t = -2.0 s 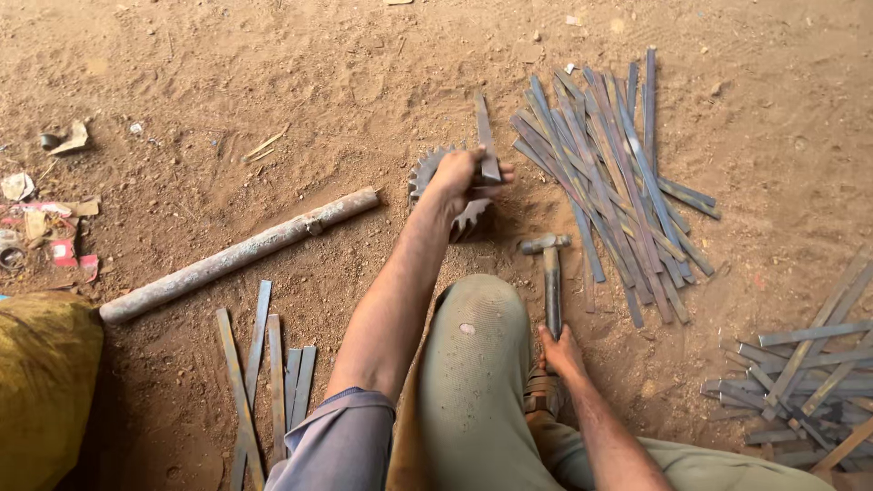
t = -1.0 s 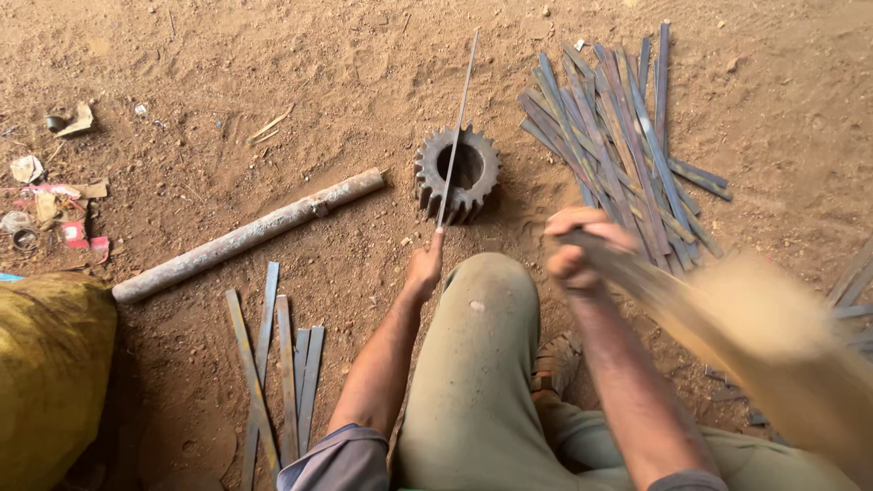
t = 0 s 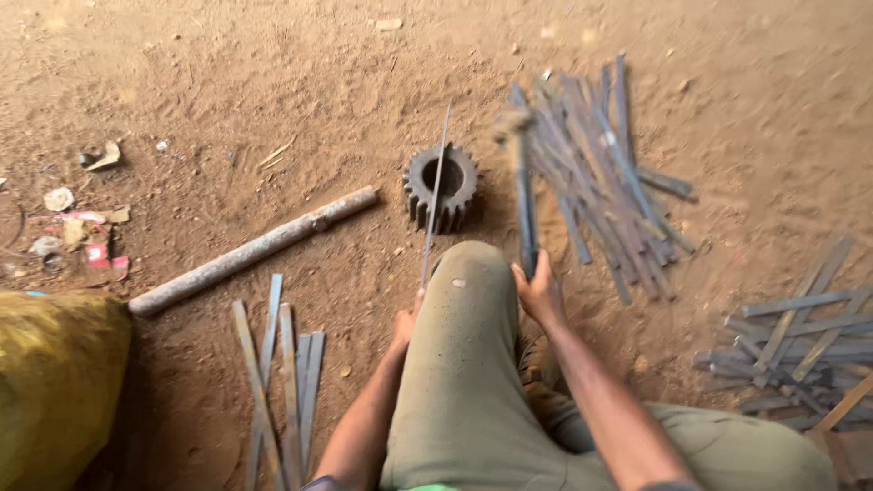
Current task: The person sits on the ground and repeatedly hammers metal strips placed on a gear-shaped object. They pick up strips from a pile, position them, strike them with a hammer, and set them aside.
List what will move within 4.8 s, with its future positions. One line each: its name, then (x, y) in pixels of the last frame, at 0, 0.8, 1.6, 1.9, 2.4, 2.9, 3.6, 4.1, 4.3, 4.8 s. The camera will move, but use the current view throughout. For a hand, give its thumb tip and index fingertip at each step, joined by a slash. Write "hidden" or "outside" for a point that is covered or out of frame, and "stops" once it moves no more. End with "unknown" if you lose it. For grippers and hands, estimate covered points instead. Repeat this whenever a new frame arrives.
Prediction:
ball-peen hammer: (524, 194) (552, 254) (547, 270) (532, 275) (530, 277) (535, 270) (547, 268) (544, 272) (545, 273) (540, 263)
blue-grey metal strip: (435, 199) (463, 139) (431, 181) (398, 243) (391, 98) (440, 194) (457, 150) (464, 145) (468, 143) (435, 162)
left hand: (421, 291)/(425, 317) (464, 146)/(480, 155) (424, 267)/(428, 278) (409, 322)/(408, 322) (340, 128)/(401, 125) (447, 222)/(452, 232) (459, 164)/(474, 166) (466, 152)/(480, 163) (474, 147)/(487, 159) (435, 223)/(434, 226)
right hand: (519, 268)/(528, 261) (551, 296)/(562, 293) (536, 314)/(552, 306) (536, 319)/(555, 302) (528, 315)/(549, 294) (532, 309)/(545, 291) (540, 298)/(543, 310) (537, 298)/(540, 303) (538, 300)/(540, 303) (536, 302)/(544, 312)

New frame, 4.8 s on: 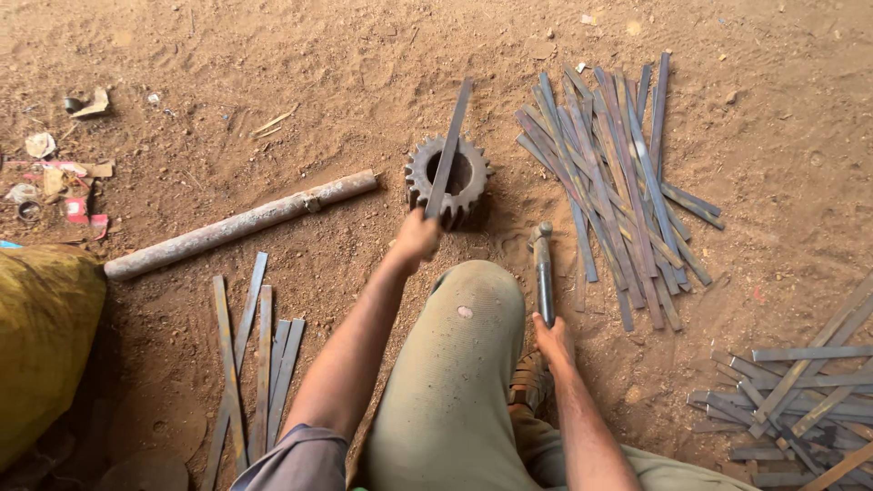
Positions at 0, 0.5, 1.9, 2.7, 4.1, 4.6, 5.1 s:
ball-peen hammer: (544, 276) (581, 229) (555, 277) (553, 283) (553, 254) (547, 269) (538, 271)
blue-grey metal strip: (449, 150) (468, 152) (464, 148) (629, 167) stops
yellowish-grey metal strip: (231, 372) (231, 372) (231, 372) (219, 363) (200, 384) (420, 179) (453, 94)
left hand: (436, 222)/(436, 224) (422, 263)/(416, 266) (426, 234)/(419, 237) (261, 408)/(207, 420) (262, 439)/(262, 455) (407, 267)/(400, 272) (457, 140)/(487, 160)
right hand: (534, 317)/(540, 328) (535, 271)/(545, 262) (537, 310)/(553, 312) (537, 319)/(553, 323) (524, 311)/(535, 309) (531, 339)/(545, 325) (523, 331)/(546, 328)

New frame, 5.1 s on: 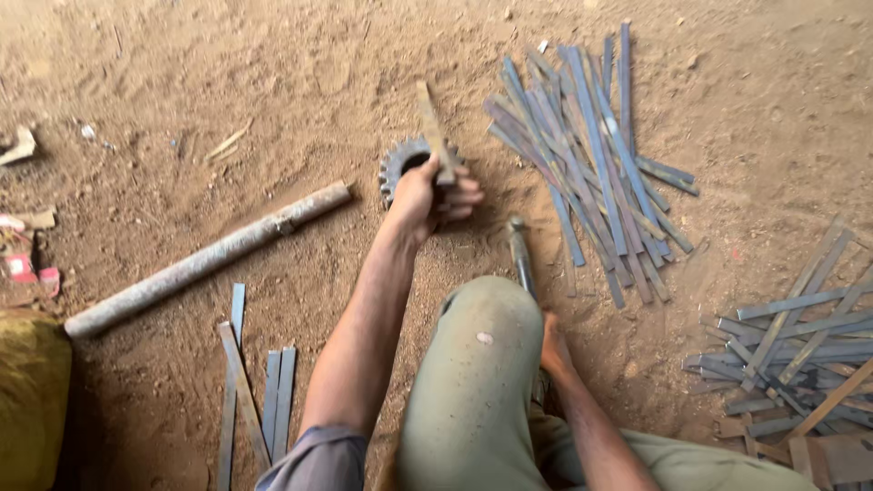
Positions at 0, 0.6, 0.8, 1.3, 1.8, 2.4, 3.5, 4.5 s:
ball-peen hammer: (524, 266) (527, 270) (537, 259) (569, 234) (702, 155) (548, 149) (550, 276) (534, 274)
yellowish-grey metal strip: (435, 132) (422, 140) (434, 140) (436, 164) (425, 191) (403, 248) outside (442, 144)
left hand: (430, 157)/(464, 173) (437, 200)/(450, 201) (420, 254)/(420, 251) (412, 277)/(418, 293) (396, 307)/(414, 337) (372, 359)/(388, 396) (408, 133)/(434, 150) (435, 155)/(469, 188)
right hand: (518, 328)/(540, 321) (517, 327)/(520, 329) (533, 319)/(537, 321) (526, 273)/(533, 261) (594, 255)/(601, 234) (543, 252)/(547, 250) (533, 317)/(556, 316) (521, 320)/(535, 327)

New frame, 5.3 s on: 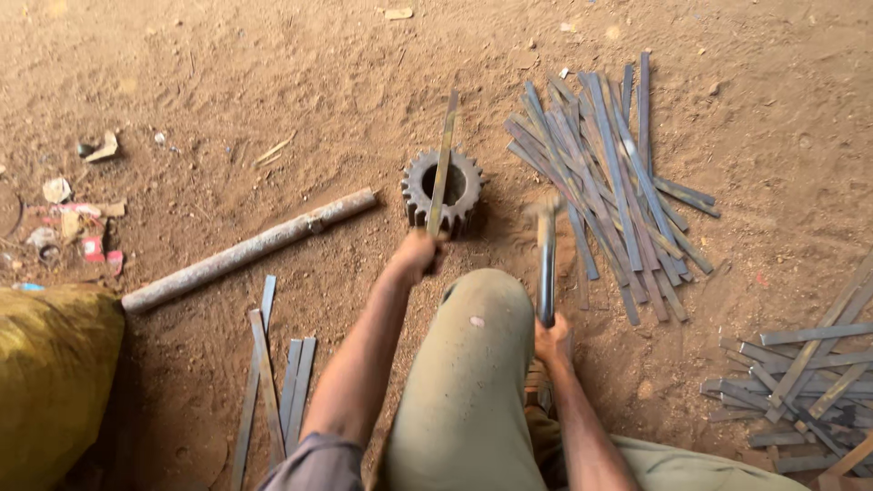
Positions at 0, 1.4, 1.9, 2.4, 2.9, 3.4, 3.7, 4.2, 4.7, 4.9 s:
ball-peen hammer: (547, 265) (539, 228) (540, 280) (526, 254) (505, 242) (504, 244) (514, 248) (529, 258) (556, 286) (557, 287)
yellowish-grey metal strip: (442, 166) (431, 242) (573, 112) (596, 134) (619, 157) stops
rusty brown metal strip: (270, 396) (270, 396) (270, 396) (262, 385) (264, 409) (243, 422) (322, 300) (440, 168) (460, 103) (452, 124)
left hand: (442, 233)/(446, 237) (389, 348)/(400, 371) (544, 209)/(528, 212) (298, 430)/(264, 438) (311, 480)/outside outside (345, 381)/(342, 386) (440, 240)/(449, 252) (460, 142)/(480, 155) (461, 178)/(476, 181)
right hand: (530, 309)/(537, 316) (537, 294)/(548, 292) (534, 337)/(555, 324) (536, 337)/(553, 324) (510, 313)/(522, 308) (509, 311)/(517, 305) (522, 330)/(526, 316) (538, 335)/(543, 321) (545, 324)/(536, 334) (535, 325)/(533, 332)

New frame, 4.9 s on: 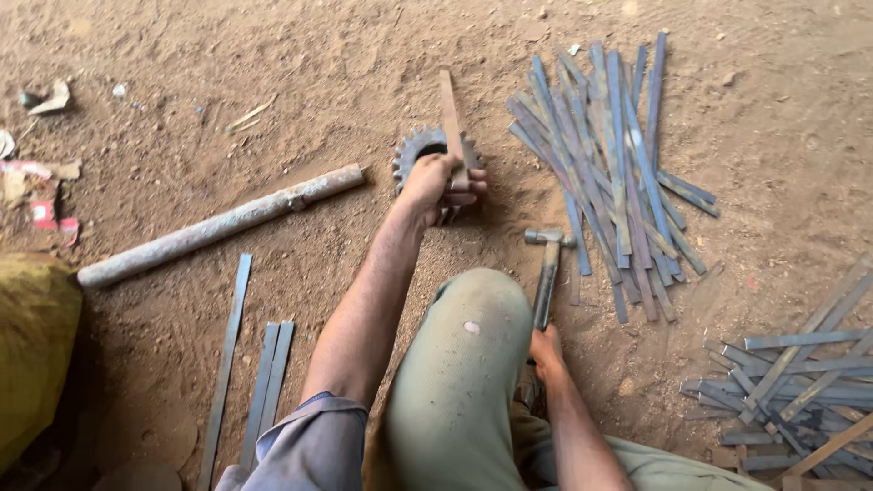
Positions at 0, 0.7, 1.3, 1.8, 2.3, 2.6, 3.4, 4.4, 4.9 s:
ball-peen hammer: (546, 282) (565, 208) (767, 153) (601, 110) (493, 205) (559, 237) (549, 284) (495, 213) (583, 180)
rusty brown metal strip: (453, 130) (437, 136) (433, 179) (428, 205) (414, 249) (421, 238) (486, 142) (440, 161) (435, 181)
left hand: (455, 169)/(471, 173) (413, 234)/(415, 235) (402, 281)/(403, 285) (385, 313)/(386, 314) (371, 353)/(373, 358) (382, 341)/(380, 345) (467, 155)/(485, 168) (406, 269)/(399, 273) (415, 285)/(419, 308)
right hand: (521, 320)/(518, 326) (534, 242)/(542, 230) (626, 170)/(677, 140) (564, 225)/(572, 209) (500, 269)/(522, 249) (531, 309)/(551, 289) (539, 316)/(540, 314) (516, 283)/(519, 286) (515, 268)/(549, 246)

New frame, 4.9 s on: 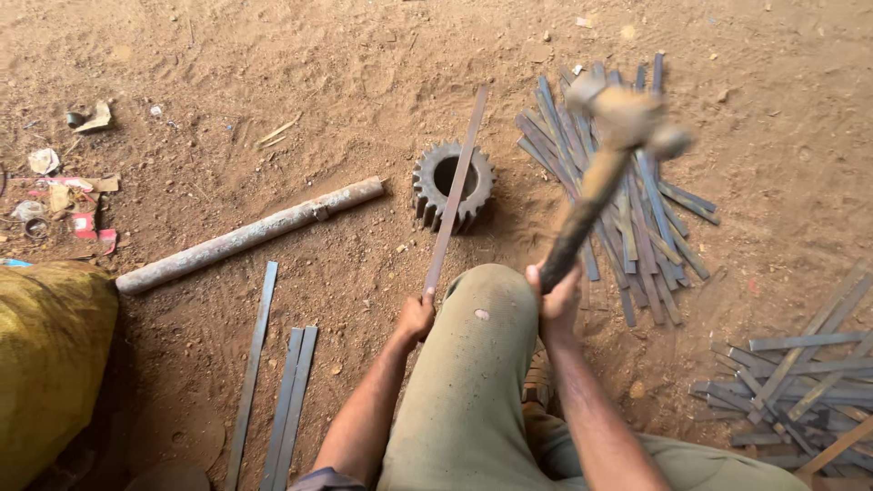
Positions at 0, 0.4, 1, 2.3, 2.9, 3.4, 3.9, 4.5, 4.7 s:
ball-peen hammer: (595, 188) (505, 194) (511, 206) (552, 298) (551, 297) (539, 254) (493, 209) (509, 196) (542, 221)
rusty brown metal strip: (457, 188) (451, 217) (442, 254) (490, 135) (488, 134) (457, 151) (454, 166) (433, 241) (428, 253)
left hand: (431, 292)/(434, 315) (431, 303)/(432, 322) (418, 360)/(421, 370) (487, 153)/(501, 164) (484, 150)/(502, 167) (440, 227)/(439, 240) (428, 272)/(432, 290) (401, 349)/(404, 361) (398, 351)/(391, 362)
right hand: (531, 271)/(562, 251) (514, 267)/(533, 240) (516, 261)/(534, 240) (539, 315)/(534, 325) (534, 318)/(537, 323) (527, 306)/(539, 306) (507, 267)/(517, 248) (520, 253)/(528, 238) (542, 281)/(553, 271)

